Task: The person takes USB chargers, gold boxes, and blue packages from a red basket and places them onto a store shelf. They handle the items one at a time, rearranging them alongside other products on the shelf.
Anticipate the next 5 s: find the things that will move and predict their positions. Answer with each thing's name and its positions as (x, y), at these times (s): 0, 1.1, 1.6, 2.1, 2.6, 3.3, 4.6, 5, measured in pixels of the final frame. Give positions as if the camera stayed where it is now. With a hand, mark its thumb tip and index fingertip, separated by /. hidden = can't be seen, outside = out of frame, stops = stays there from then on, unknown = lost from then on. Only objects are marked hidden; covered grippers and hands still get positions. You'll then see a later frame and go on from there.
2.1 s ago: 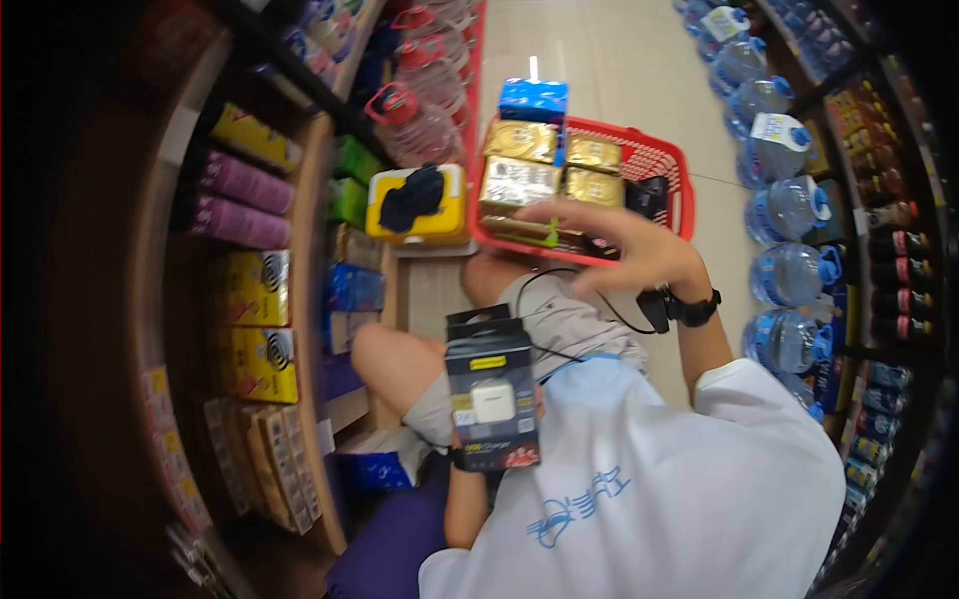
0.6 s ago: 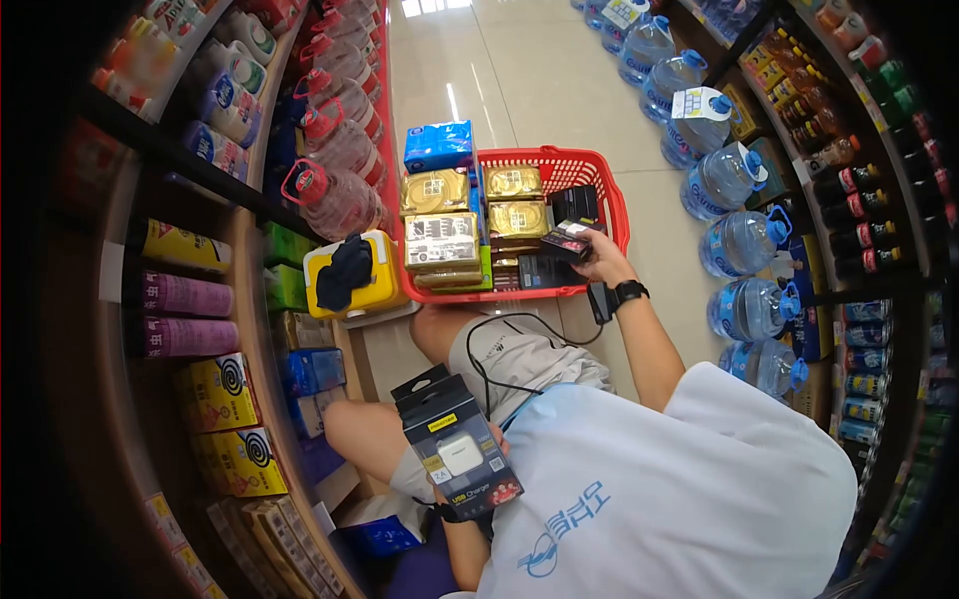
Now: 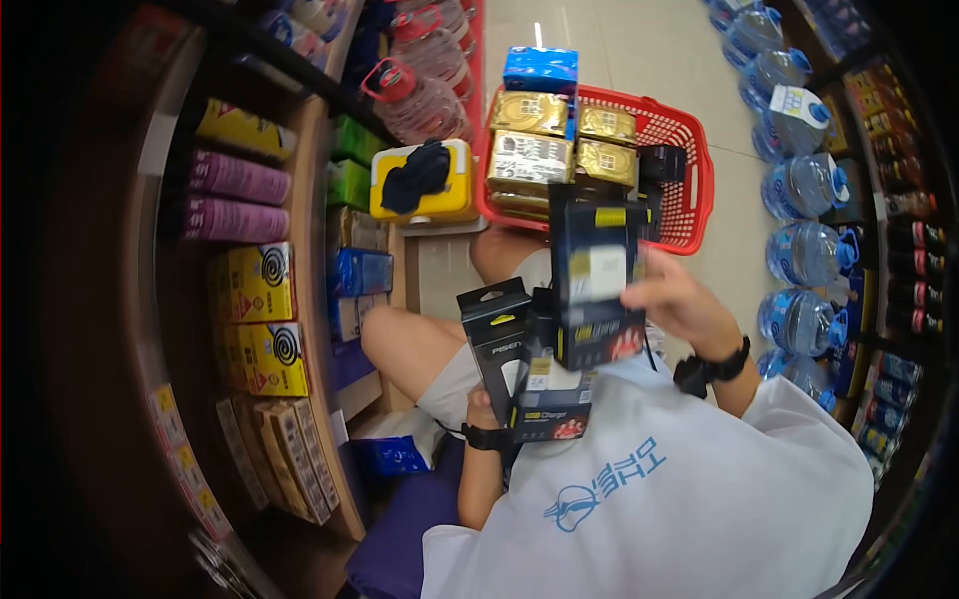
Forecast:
stack of black Pisen charger boxes: (506, 356) (476, 411) (478, 407) (488, 416) (483, 417) (478, 423) (136, 529) (153, 525)
black USB charger boxes: (598, 280) (543, 391) (531, 343) (483, 322) (459, 339) (449, 393) (167, 547) (180, 541)
left hand: (480, 392)/(521, 360) (512, 439)/(492, 376) (467, 426)/(452, 369) (474, 451)/(455, 373) (481, 438)/(454, 404) (465, 444)/(426, 412) unknown
right hand: (627, 294)/(593, 248) (560, 411)/(513, 367) (558, 354)/(511, 312) (505, 362)/(477, 280) (485, 358)/(459, 318) (464, 391)/(445, 347) unknown

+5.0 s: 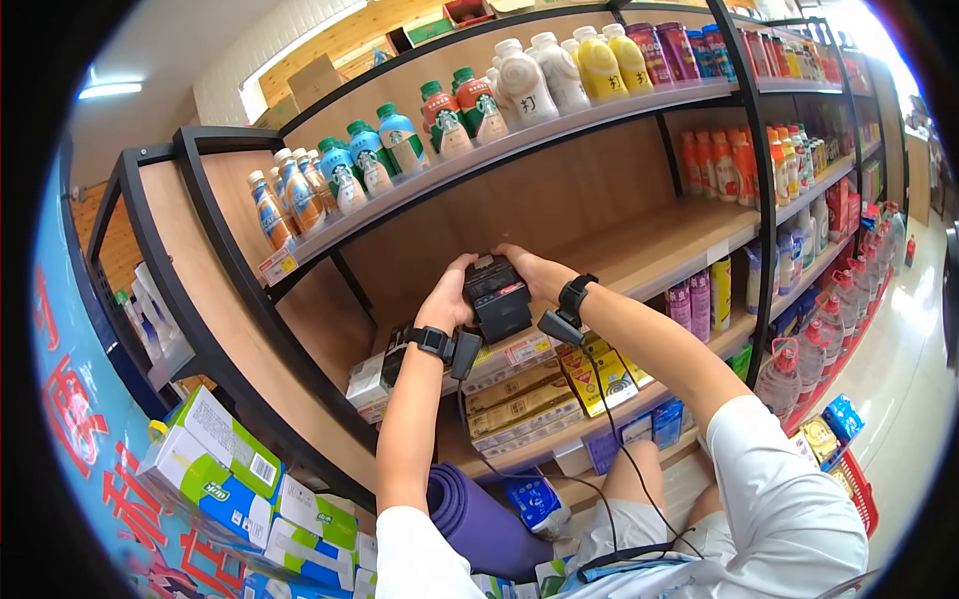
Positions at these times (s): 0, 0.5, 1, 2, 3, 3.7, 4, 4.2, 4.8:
stack of black Pisen charger boxes: (496, 288) (538, 264) (541, 276) (512, 295) (530, 300) hidden hidden hidden hidden
black USB charger boxes: (503, 314) (544, 286) (546, 297) (487, 304) (504, 317) hidden hidden hidden hidden
left hand: (475, 252)/(487, 264) (521, 226)/(529, 234) (521, 245)/(530, 250) (477, 250)/(486, 255) (511, 279)/(508, 286) (686, 291)/(672, 319) (769, 453)/(752, 467) (808, 508)/(806, 517) (791, 529)/(789, 531)
right hand: (493, 248)/(487, 265) (535, 222)/(528, 238) (542, 237)/(533, 255) (496, 239)/(492, 250) (548, 272)/(545, 271) (724, 377)/(698, 364) (841, 483)/(840, 476) (851, 526)/(851, 533) (834, 531)/(852, 539)

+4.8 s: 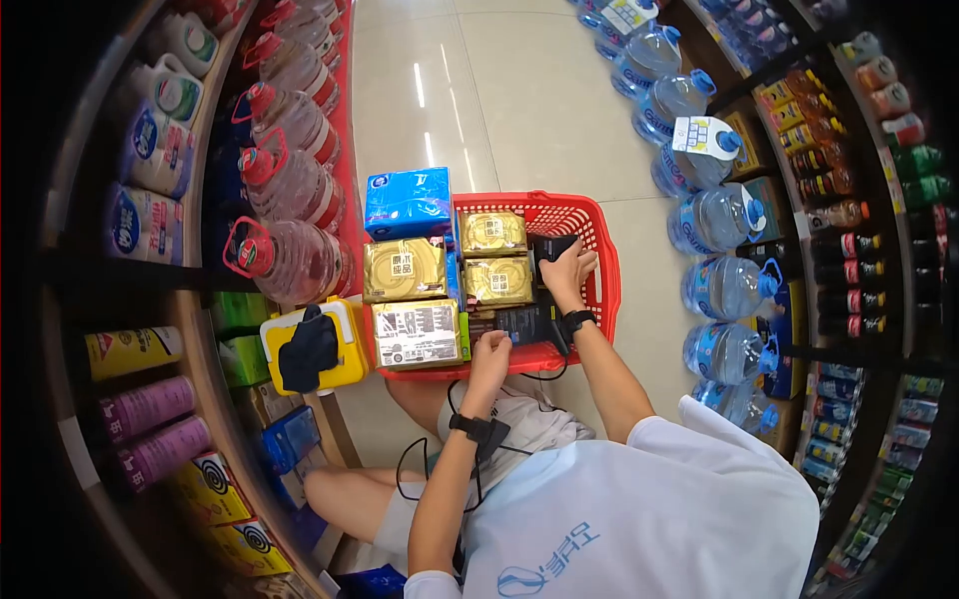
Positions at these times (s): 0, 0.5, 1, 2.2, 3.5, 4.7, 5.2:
stack of black USB charger boxes: (553, 255) (559, 280) (523, 358) (454, 459) (426, 450) (439, 553) hidden
dark charger box with yellow label: (520, 325) hidden hidden (526, 323) (481, 501) hidden hidden
left hand: (506, 336)/(503, 330) (516, 313)/(543, 313) (535, 394)/(507, 351) (451, 470)/(432, 443) (450, 470)/(403, 445) (400, 561)/(420, 536) unknown
right hand: (549, 262)/(582, 244) (563, 315)/(583, 275) (548, 440)/(560, 435) (554, 319)/(552, 301) (510, 527)/(503, 530) (415, 553)/(392, 506) unknown

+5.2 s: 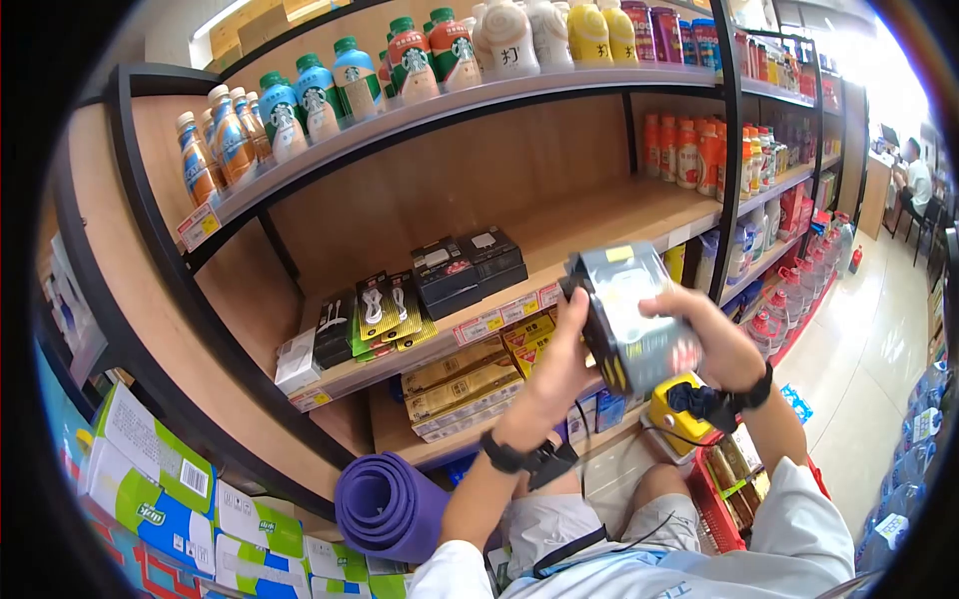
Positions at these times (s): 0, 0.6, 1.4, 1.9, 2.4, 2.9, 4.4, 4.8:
stack of black USB charger boxes: (632, 314) (568, 209) (547, 229) (564, 233) (564, 233) (564, 233) (548, 236) (546, 241)
left hand: (573, 285)/(607, 288) (479, 263)/(450, 228) (474, 289)/(466, 252) (471, 286)/(441, 242) (470, 291)/(441, 244) (468, 277)/(411, 240) (456, 270)/(417, 246) (453, 271)/(417, 248)
right hand: (648, 307)/(625, 291) (551, 183)/(546, 196) (530, 206)/(533, 216) (468, 226)/(477, 221) (457, 240)/(472, 232) (414, 241)/(432, 237) (548, 260)/(546, 228) (548, 260)/(545, 228)

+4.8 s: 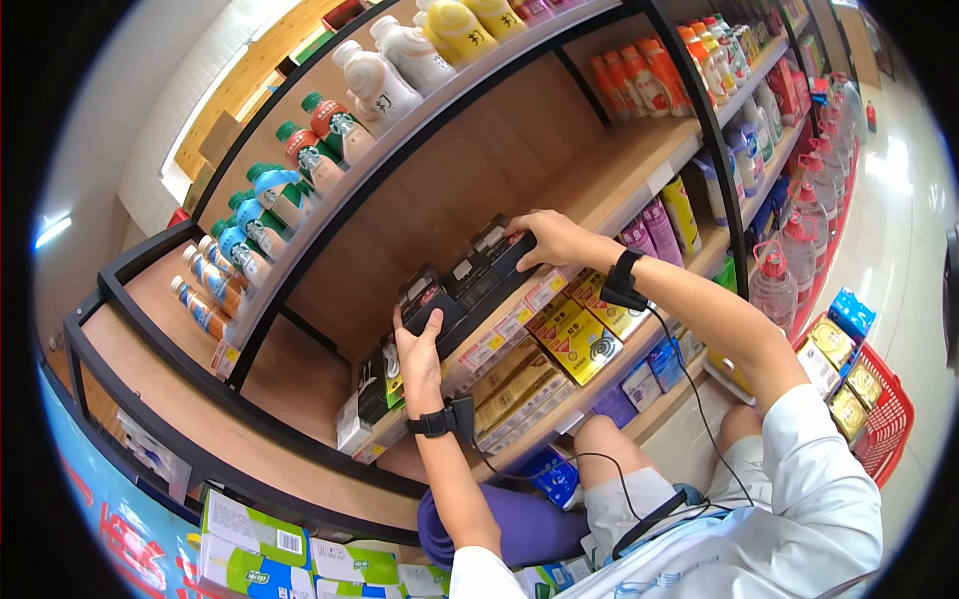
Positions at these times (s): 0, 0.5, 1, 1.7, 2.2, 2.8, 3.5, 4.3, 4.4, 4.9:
black box picturing a white charger: hidden hidden (860, 459) (846, 464) (844, 465) (837, 461) (819, 376) (644, 386) (629, 390) (443, 285)
slim black charger box: hidden hidden (856, 440) (856, 440) (856, 440) (865, 440) (839, 388) (664, 384) (635, 384) (511, 217)
left hand: (437, 311)/(406, 298) (431, 311)/(398, 304) (829, 420)/(836, 418) (839, 477)/(848, 447) (841, 470)/(840, 459) (834, 455)/(831, 457) (818, 394)/(815, 378) (659, 409)/(640, 396) (653, 417)/(628, 398) (451, 290)/(413, 263)
right hand: (522, 265)/(508, 234) (604, 301)/(597, 252) (879, 424)/(880, 425) (851, 458)/(846, 461) (851, 444)/(844, 453) (855, 435)/(874, 441) (835, 394)/(846, 360) (648, 411)/(659, 357) (628, 426)/(633, 364) (504, 244)/(498, 180)

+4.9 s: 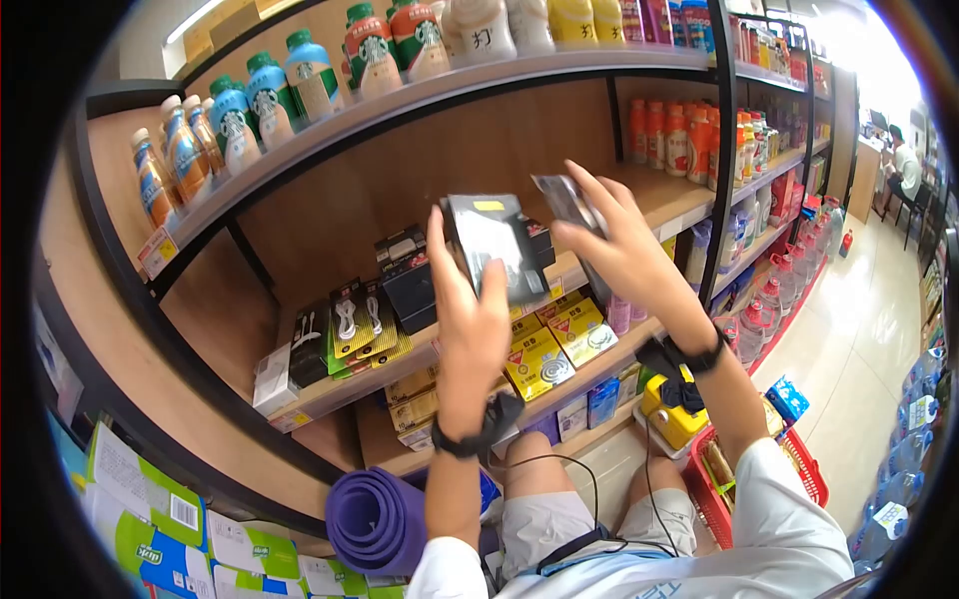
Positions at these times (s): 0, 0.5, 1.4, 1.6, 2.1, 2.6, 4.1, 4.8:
black box picturing a white charger: (494, 250) (458, 223) hidden hidden hidden hidden hidden hidden
slim black charger box: (571, 210) (510, 221) hidden hidden hidden hidden hidden hidden
left hand: (492, 260)/(450, 215) (468, 207)/(455, 201) (463, 271)/(433, 232) (452, 278)/(422, 225) (393, 261)/(386, 255) (393, 264)/(392, 255) (357, 262)/(380, 263) (362, 272)/(372, 280)
right hand: (567, 233)/(577, 168) (500, 203)/(516, 198) (503, 212)/(504, 205) (503, 210)/(502, 203) (505, 214)/(492, 203) (500, 216)/(497, 200) (539, 188)/(519, 205) (561, 213)/(550, 218)

